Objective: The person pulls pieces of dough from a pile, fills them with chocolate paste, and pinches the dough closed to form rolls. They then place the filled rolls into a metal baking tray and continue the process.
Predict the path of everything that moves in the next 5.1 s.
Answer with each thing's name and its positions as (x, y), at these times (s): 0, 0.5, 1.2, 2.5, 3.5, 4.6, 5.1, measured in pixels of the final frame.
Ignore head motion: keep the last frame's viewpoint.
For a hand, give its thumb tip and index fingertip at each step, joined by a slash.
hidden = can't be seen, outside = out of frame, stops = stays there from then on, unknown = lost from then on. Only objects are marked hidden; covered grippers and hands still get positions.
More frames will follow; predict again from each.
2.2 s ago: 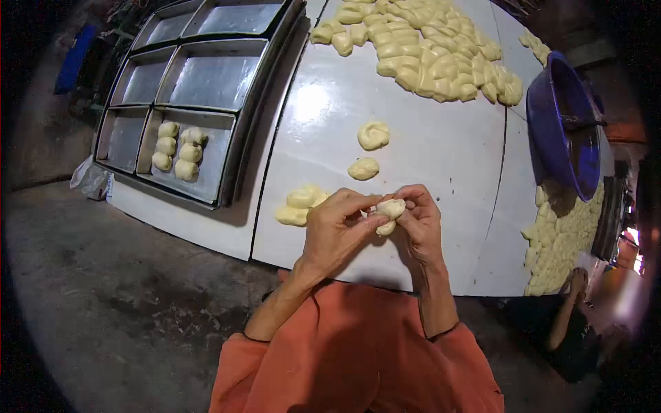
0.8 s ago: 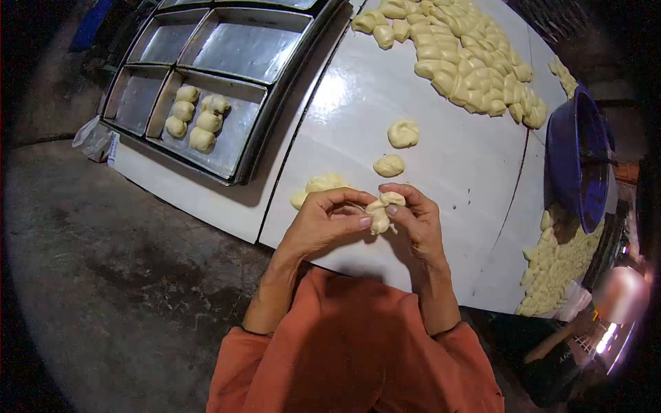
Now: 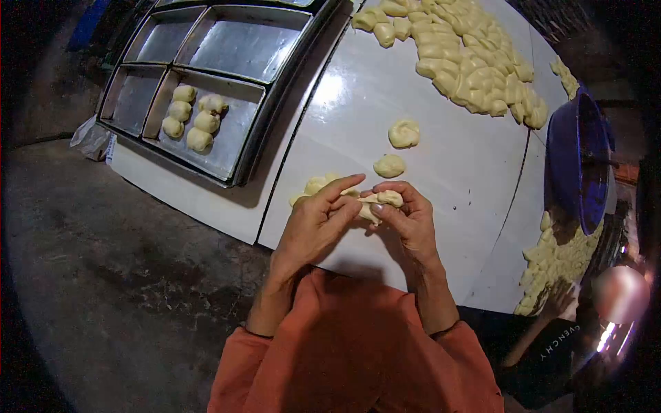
pale yellow dough piece: (379, 204) (380, 207) (389, 204) (372, 222) (399, 204) (582, 154) (576, 159)
left hand: (360, 208)/(361, 181) (351, 207)/(355, 206) (241, 227)/(225, 208) (368, 229)/(365, 211) (406, 219)/(383, 162) (430, 209)/(422, 188) (437, 217)/(431, 195)
right hand: (376, 206)/(374, 189) (378, 205)/(377, 189) (394, 190)/(383, 188) (370, 215)/(360, 197) (399, 207)/(399, 187) (581, 154)/(579, 148) (564, 154)/(560, 152)

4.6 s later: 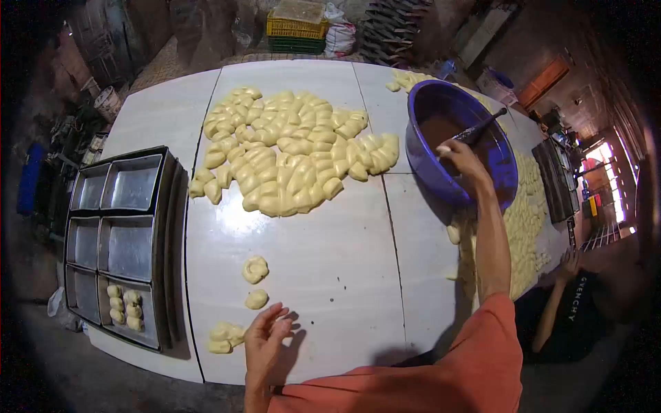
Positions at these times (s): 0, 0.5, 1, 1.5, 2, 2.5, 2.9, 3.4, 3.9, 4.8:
pale yellow dough piece: (444, 151) (428, 170) (405, 197) (280, 286) (277, 296) (285, 301) (288, 308) (296, 307) (304, 306) (304, 306)
pale yellow dough piece: (237, 337) (237, 337) (237, 337) (237, 337) (237, 337) (237, 337) (237, 337) (237, 337) (240, 331) (264, 298)
left hand: (286, 322)/(280, 306) (295, 324)/(288, 308) (328, 292)/(335, 279) (255, 294)/(266, 287) (260, 289)/(267, 286) (274, 305)/(279, 295) (273, 302)/(282, 299) (212, 336)/(206, 328) (206, 342)/(202, 337) (228, 345)/(215, 327)
right hand: (441, 153)/(439, 147) (430, 164)/(428, 165) (410, 181)/(402, 179) (268, 308)/(268, 280) (274, 311)/(269, 299) (276, 304)/(281, 294) (277, 316)/(276, 298) (265, 331)/(263, 316) (241, 327)/(235, 326) (251, 312)/(253, 295)

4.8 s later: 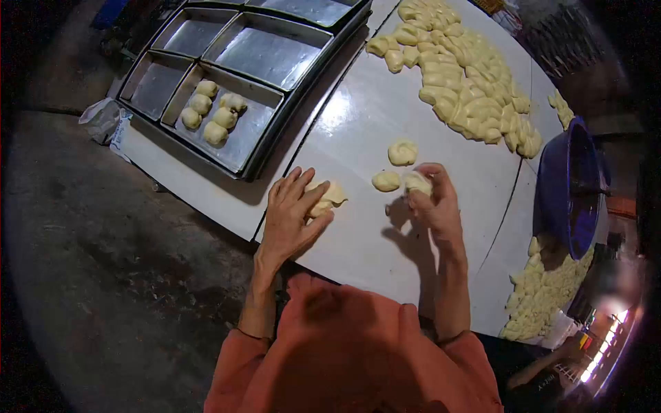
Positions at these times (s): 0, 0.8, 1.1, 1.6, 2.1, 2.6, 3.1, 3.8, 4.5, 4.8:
pale yellow dough piece: (418, 185) (351, 197) (381, 214) (384, 205) (405, 218) (395, 206) (503, 214) (545, 206) (575, 199) (492, 198)
left hand: (327, 213)/(325, 185) (336, 200)/(337, 188) (337, 199)/(340, 182) (373, 208)/(369, 191) (427, 244)/(397, 164) (316, 200)/(300, 172) (311, 201)/(308, 185) (280, 220)/(276, 206) (402, 198)/(401, 184) (487, 192)/(491, 189)
right hand: (409, 190)/(415, 174) (344, 196)/(344, 187) (372, 218)/(371, 207) (387, 199)/(383, 180) (416, 212)/(413, 197) (396, 218)/(397, 213) (522, 207)/(518, 200) (557, 195)/(553, 187) (589, 189)/(584, 187) (518, 182)/(511, 177)

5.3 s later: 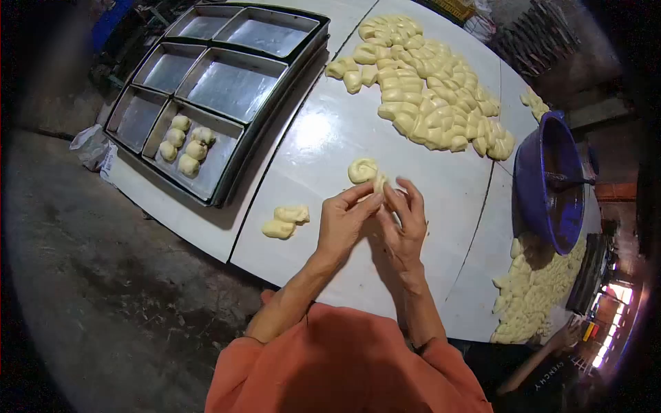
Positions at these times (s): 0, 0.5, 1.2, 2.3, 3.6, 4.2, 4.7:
pale yellow dough piece: (380, 187) (378, 197) (392, 208) (394, 216) stops
pale yellow dough piece: (291, 214) (291, 214) (291, 214) (291, 214) (336, 219) (360, 214) (395, 208)
left hand: (377, 195)/(379, 185) (374, 190)/(374, 183) (384, 207)/(387, 198) (386, 239)/(381, 208) (287, 239)/(280, 223) (348, 218)/(352, 209) (407, 228)/(393, 174)
right hand: (377, 209)/(385, 187) (377, 211)/(377, 192) (389, 217)/(396, 203) (404, 217)/(400, 210) (332, 217)/(326, 198) (359, 217)/(353, 197) (392, 214)/(397, 196)

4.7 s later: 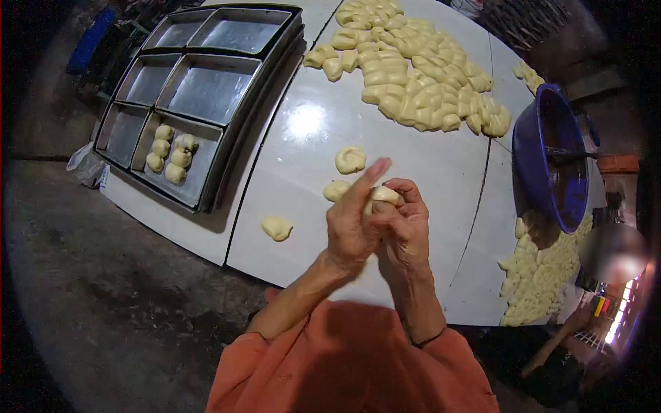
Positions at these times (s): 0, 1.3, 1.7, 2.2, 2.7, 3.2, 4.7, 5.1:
pale yellow dough piece: (382, 197) hidden (555, 159) (431, 177) (390, 181) (392, 189) (403, 182) (394, 187)
left hand: (392, 219)/(374, 161) (383, 218)/(382, 205) (394, 216)/(395, 203) (416, 170)/(430, 180) (371, 175)/(377, 174) (385, 186)/(387, 175) (388, 173)/(380, 158) (384, 183)/(380, 171)
right hand: (379, 204)/(384, 185) (524, 164)/(520, 157) (565, 148)/(559, 149) (455, 153)/(436, 154) (378, 200)/(394, 165) (395, 184)/(390, 179) (410, 190)/(414, 173) (406, 187)/(400, 187)

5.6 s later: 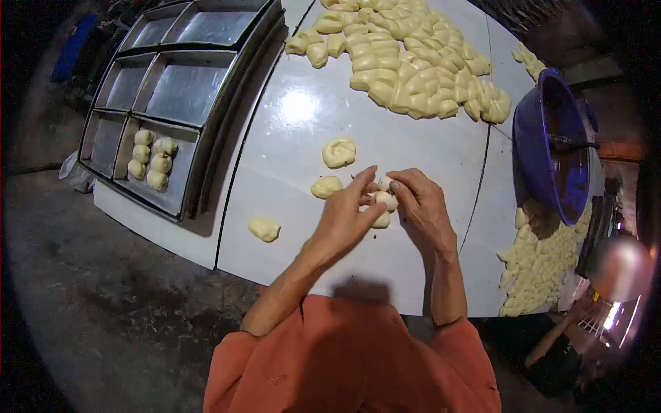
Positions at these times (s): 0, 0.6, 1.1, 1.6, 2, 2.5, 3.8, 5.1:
pale yellow dough piece: (381, 219) (381, 216) (345, 218) (167, 181) (176, 189) stops
pale yellow dough piece: (386, 200) (388, 200) (352, 207) (164, 167) (175, 171) stops
pale yellow dough piece: (384, 184) hidden hidden (164, 153) (175, 155) (179, 153) stops
pale yellow dough piece: (263, 228) (263, 228) (263, 228) (263, 228) (263, 228) (263, 228) (322, 236) (546, 147)
left hand: (383, 204)/(373, 170) (389, 231)/(374, 180) (342, 233)/(312, 178) (166, 195)/(134, 151) (166, 198)/(148, 157) (147, 180)/(149, 168) (289, 251)/(294, 237) (378, 231)/(375, 212)
right hand: (399, 184)/(394, 177) (404, 206)/(388, 178) (354, 225)/(346, 195) (166, 175)/(151, 156) (175, 160)/(174, 152) (177, 161)/(178, 159) (306, 249)/(311, 237) (547, 147)/(547, 144)

